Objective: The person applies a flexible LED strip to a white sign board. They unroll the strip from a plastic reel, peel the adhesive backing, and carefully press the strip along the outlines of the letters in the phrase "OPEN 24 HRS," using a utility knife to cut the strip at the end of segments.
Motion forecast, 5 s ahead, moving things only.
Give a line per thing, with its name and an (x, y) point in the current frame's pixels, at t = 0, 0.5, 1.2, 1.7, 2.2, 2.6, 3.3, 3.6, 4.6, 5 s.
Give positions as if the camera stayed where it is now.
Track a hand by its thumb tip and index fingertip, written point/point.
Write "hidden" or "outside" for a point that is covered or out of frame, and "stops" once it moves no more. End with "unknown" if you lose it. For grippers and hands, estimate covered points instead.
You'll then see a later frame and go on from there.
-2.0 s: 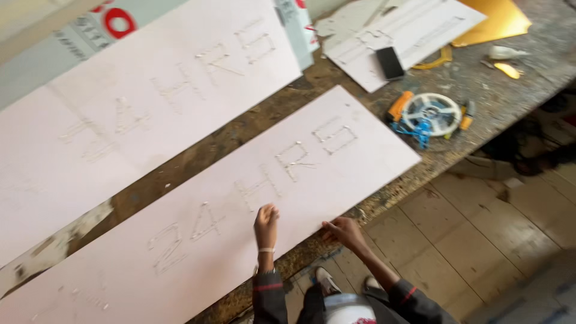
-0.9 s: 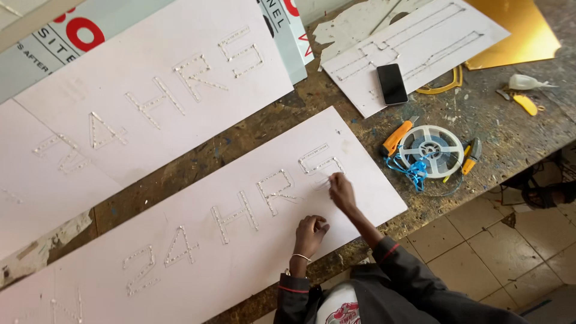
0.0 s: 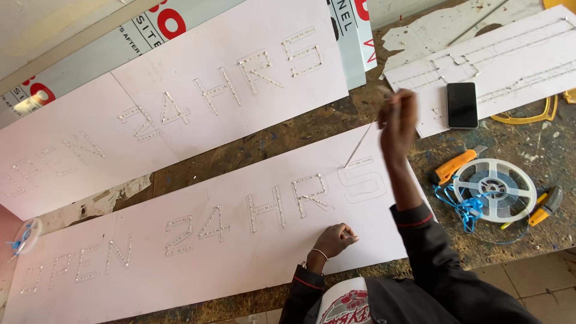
long white LED strip piece: (360, 144) (498, 139) (317, 214) (331, 212) (366, 200) (356, 199) (364, 199) (358, 198) (298, 242) (280, 247)
long white LED strip piece: (311, 195) (311, 195) (332, 214) (335, 216) (333, 211) (326, 212) (311, 202) (294, 208) (284, 283) (248, 270)
left hand: (357, 241)/(352, 237) (356, 237)/(351, 237) (326, 208)/(323, 212) (327, 206)/(325, 208) (313, 197)/(315, 195) (312, 196)/(313, 193) (245, 170)/(241, 178) (234, 216)/(226, 231) (296, 230)/(298, 229) (297, 240)/(302, 239)
right hand: (395, 99)/(393, 97) (534, 153)/(523, 143) (343, 197)/(343, 198) (370, 192)/(372, 192) (395, 194)/(395, 194) (395, 197)/(395, 198) (397, 198)/(398, 198) (393, 194)/(398, 194) (313, 228)/(314, 235) (306, 239)/(308, 239)

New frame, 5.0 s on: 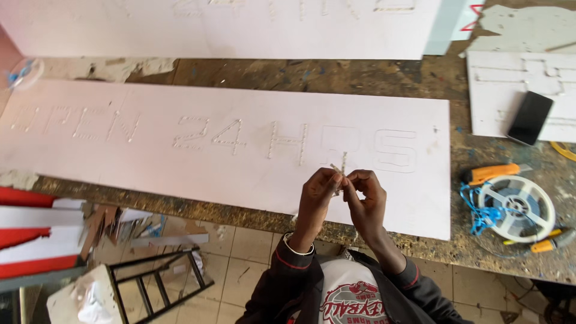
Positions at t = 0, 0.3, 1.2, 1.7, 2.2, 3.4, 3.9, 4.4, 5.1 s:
long white LED strip piece: (341, 173) (313, 175) (120, 162) (136, 161) (147, 163) (114, 150) stops
long white LED strip piece: (339, 176) (261, 197) (79, 133) (100, 123) (100, 124) (89, 117) stops
short white LED strip piece: (272, 141) (272, 141) (272, 141) (272, 141) (272, 141) (266, 126) (265, 134) (237, 175) (239, 159)
short white LED strip piece: (302, 145) (302, 145) (302, 145) (302, 145) (302, 145) (302, 145) (302, 145) (309, 128) (300, 143)
left hand: (340, 175)/(342, 178) (296, 168)/(294, 168) (95, 117)/(86, 120) (107, 129)/(93, 114) (106, 125)/(103, 145) (259, 119)/(260, 122) (263, 129)/(266, 131) (249, 165)/(242, 168) (239, 152)/(243, 153)
right hand: (344, 179)/(347, 180) (299, 178)/(308, 169) (178, 191)/(178, 185) (107, 196)/(87, 182) (254, 181)/(254, 181) (300, 161)/(304, 161) (304, 156)/(307, 158) (308, 122)/(310, 119) (305, 126)/(308, 130)

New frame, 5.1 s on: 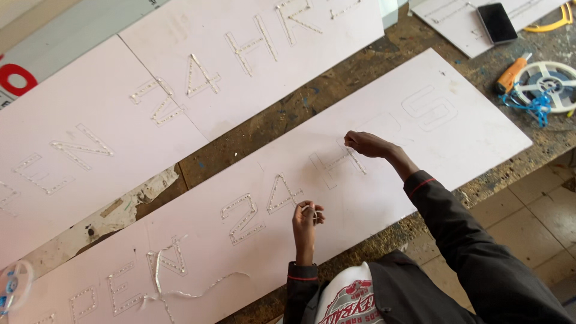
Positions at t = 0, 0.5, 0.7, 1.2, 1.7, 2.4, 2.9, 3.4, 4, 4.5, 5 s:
short white LED strip piece: (311, 212) (317, 205) (323, 206) (312, 222) (238, 263) (188, 260) hidden hidden hidden hidden hidden
short white LED strip piece: (356, 159) (342, 236) (330, 224) (314, 228) (238, 272) (194, 263) (196, 271) stops
left hand: (311, 204)/(313, 203) (317, 205)/(297, 187) (322, 204)/(317, 190) (306, 206)/(316, 206) (223, 244)/(224, 234) (191, 261)/(184, 249) (306, 193)/(305, 191) (304, 192)/(302, 194) (297, 196)/(301, 194) (302, 193)/(302, 192) (267, 184)/(268, 182)
right hand: (348, 143)/(350, 145) (354, 208)/(353, 213) (335, 216)/(338, 221) (313, 210)/(314, 210) (302, 212)/(301, 212) (332, 203)/(332, 199) (312, 195)/(309, 191) (311, 196)/(310, 193) (310, 197)/(309, 194) (311, 197)/(309, 193) (307, 194)/(306, 189)

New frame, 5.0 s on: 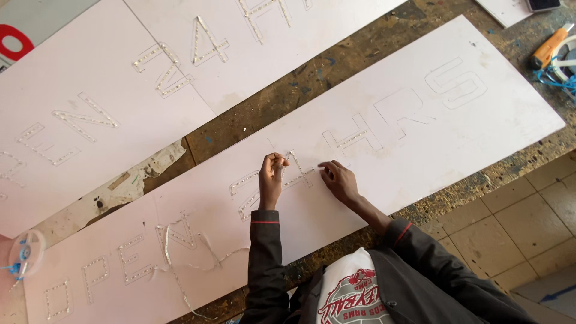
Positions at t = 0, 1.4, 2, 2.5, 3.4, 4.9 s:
bent white LED strip piece: (295, 168) (314, 187) (222, 240) (204, 248) stops
left hand: (281, 160)/(282, 158) (300, 170)/(306, 171) (191, 257)/(189, 255) (188, 250)/(176, 247) (238, 208)/(233, 206) (180, 264)/(165, 262)
right hand: (321, 172)/(320, 167) (331, 193)/(332, 203) (273, 218)/(273, 219) (263, 247)/(265, 248) (280, 225)/(281, 226) (335, 152)/(338, 151)

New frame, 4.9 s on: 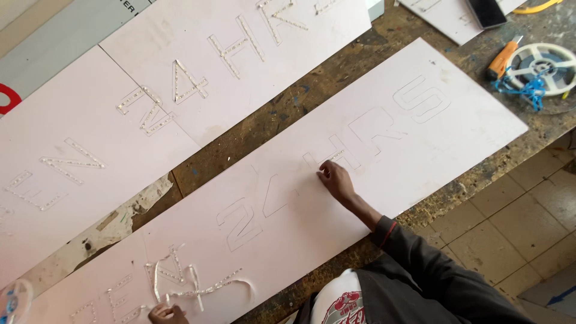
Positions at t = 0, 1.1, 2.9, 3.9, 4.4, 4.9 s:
left hand: (174, 303)/(158, 303) (174, 293)/(162, 279) (250, 272)/(238, 261) (235, 269)/(228, 278) unknown
right hand: (319, 173)/(322, 172) (320, 165)/(324, 160) (244, 282)/(238, 280) (339, 235)/(332, 236) (453, 167)/(444, 165) (572, 80)/(575, 75)

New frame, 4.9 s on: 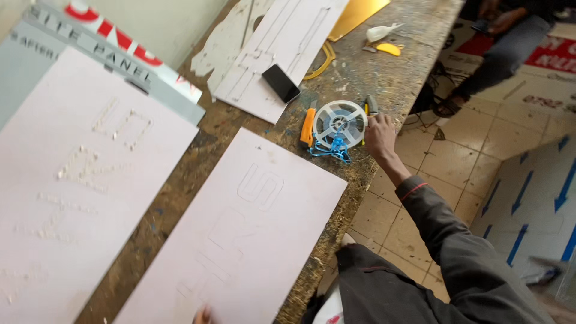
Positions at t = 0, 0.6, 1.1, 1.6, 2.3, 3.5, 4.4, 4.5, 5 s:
white plastic LED strip reel: (340, 124) (340, 124) (335, 133) (327, 160) (310, 180) (309, 185) stops
tangled blue adhesive backing: (334, 148) (328, 151) (315, 162) (304, 209) (270, 278) outside outside stops
left hand: (222, 286)/(219, 283) (319, 185)/(317, 176) (253, 240)/(255, 225) (215, 315)/(215, 317) outside outside outside outside outside
right hand: (367, 124)/(368, 119) (324, 193)/(326, 195) (339, 158)/(340, 136) (319, 192)/(317, 177) (299, 210)/(295, 203) outside/(265, 318) outside outside outside

